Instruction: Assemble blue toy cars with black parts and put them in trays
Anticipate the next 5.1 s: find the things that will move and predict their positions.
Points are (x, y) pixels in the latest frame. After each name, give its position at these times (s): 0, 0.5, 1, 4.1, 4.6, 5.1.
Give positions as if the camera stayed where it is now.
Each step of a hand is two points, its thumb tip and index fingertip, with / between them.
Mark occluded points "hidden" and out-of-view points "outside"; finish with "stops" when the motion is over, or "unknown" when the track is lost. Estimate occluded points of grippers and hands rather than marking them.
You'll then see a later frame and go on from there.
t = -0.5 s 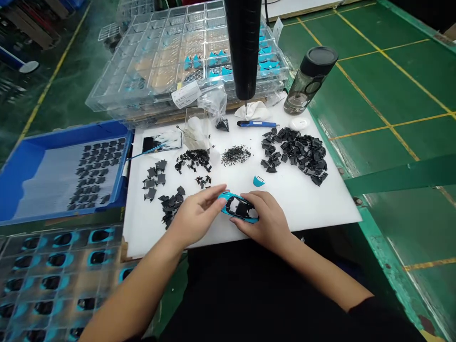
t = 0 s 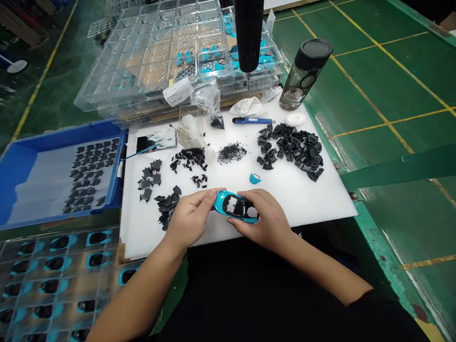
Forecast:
blue toy car body: (236, 206) (239, 211) (235, 216) hidden hidden hidden
blue toy car body: hidden hidden hidden (37, 328) (241, 229) (256, 196)
left hand: (215, 191)/(224, 189) (213, 207)/(217, 191) (218, 205)/(217, 194) (38, 331)/outside (227, 237)/(232, 230) (170, 210)/(170, 205)
right hand: (230, 217)/(237, 195) (243, 201)/(227, 216) (240, 200)/(220, 225) (217, 214)/(219, 193) (230, 245)/(232, 201) (266, 176)/(235, 190)

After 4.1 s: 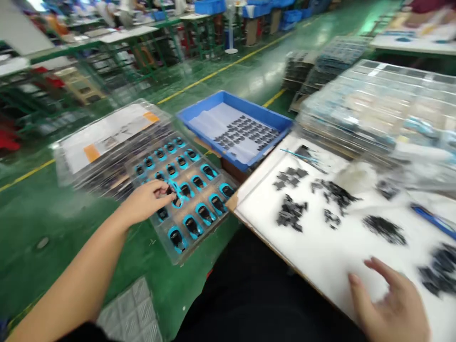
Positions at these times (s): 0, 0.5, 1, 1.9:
blue toy car body: (175, 194) (421, 337) (417, 310) (416, 306)
left hand: (176, 197)/(167, 199) (407, 328)/(381, 313) (314, 225)/(311, 219) (309, 227)/(303, 224)
right hand: (345, 270)/(363, 257) (389, 333)/(430, 302) (452, 309)/(385, 273) (443, 302)/(391, 273)

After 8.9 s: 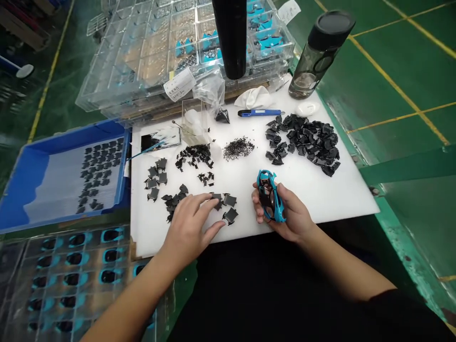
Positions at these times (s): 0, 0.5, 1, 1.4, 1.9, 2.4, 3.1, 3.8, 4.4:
blue toy car body: (270, 196) (272, 196) (269, 195) (270, 195) (276, 194) (268, 195) (259, 195) (250, 200) (250, 199)
flat black plastic panel: (230, 216) (230, 216) (234, 216) (235, 216) (241, 211) (210, 191) (195, 191) (250, 204) (249, 201)
left hand: (220, 218)/(219, 202) (234, 220)/(226, 211) (228, 226)/(226, 217) (229, 227)/(236, 218) (236, 217)/(242, 214) (210, 183)/(208, 187) (199, 194)/(187, 183) (246, 224)/(253, 213) (249, 215)/(256, 207)
right hand: (277, 183)/(257, 185) (281, 182)/(258, 186) (279, 181)/(257, 185) (279, 181)/(257, 186) (283, 175)/(260, 184) (274, 176)/(251, 187) (257, 184)/(254, 180) (260, 187)/(246, 186) (259, 187)/(243, 185)

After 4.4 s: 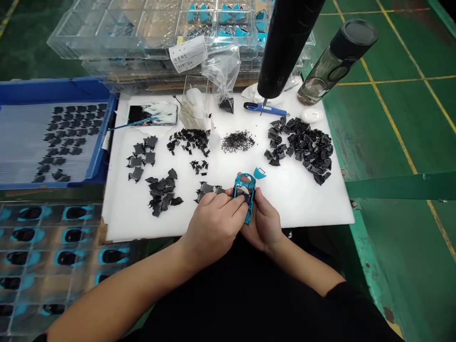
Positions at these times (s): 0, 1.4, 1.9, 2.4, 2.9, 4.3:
blue toy car body: (244, 195) (229, 215) (228, 214) (228, 214) (229, 213) (233, 222)
flat black plastic panel: (242, 197) (230, 215) (230, 216) (229, 214) (230, 213) hidden
left hand: (240, 211)/(248, 204) (222, 201)/(225, 185) (223, 207)/(226, 190) (221, 209)/(225, 190) (221, 209)/(220, 185) (201, 219)/(204, 219)
right hand: (255, 184)/(239, 179) (237, 211)/(226, 209) (227, 223)/(223, 218) (227, 224)/(224, 220) (233, 216)/(231, 218) (246, 232)/(246, 221)

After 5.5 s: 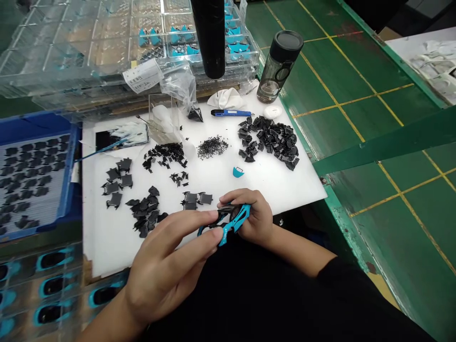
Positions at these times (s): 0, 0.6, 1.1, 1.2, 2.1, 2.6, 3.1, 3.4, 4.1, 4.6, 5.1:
blue toy car body: (227, 222) (223, 219) (227, 228) (225, 230) (224, 242) (221, 240) (219, 244) (222, 243) (219, 216) (222, 217) (221, 219)
left hand: (202, 241)/(221, 233) (194, 238)/(207, 227) (225, 270)/(223, 227) (221, 258)/(221, 228) (207, 254)/(214, 235) (201, 243)/(214, 233) (196, 244)/(211, 240) (199, 245)/(213, 237) (209, 211)/(209, 202) (214, 208)/(215, 203) (211, 208)/(214, 205)
right hand: (228, 212)/(233, 205) (232, 204)/(231, 203) (232, 216)/(227, 218) (232, 218)/(226, 221) (232, 242)/(224, 234) (239, 246)/(220, 241) (233, 249)/(226, 250) (239, 243)/(221, 243) (222, 207)/(226, 205) (226, 208)/(231, 209) (225, 209)/(231, 212)

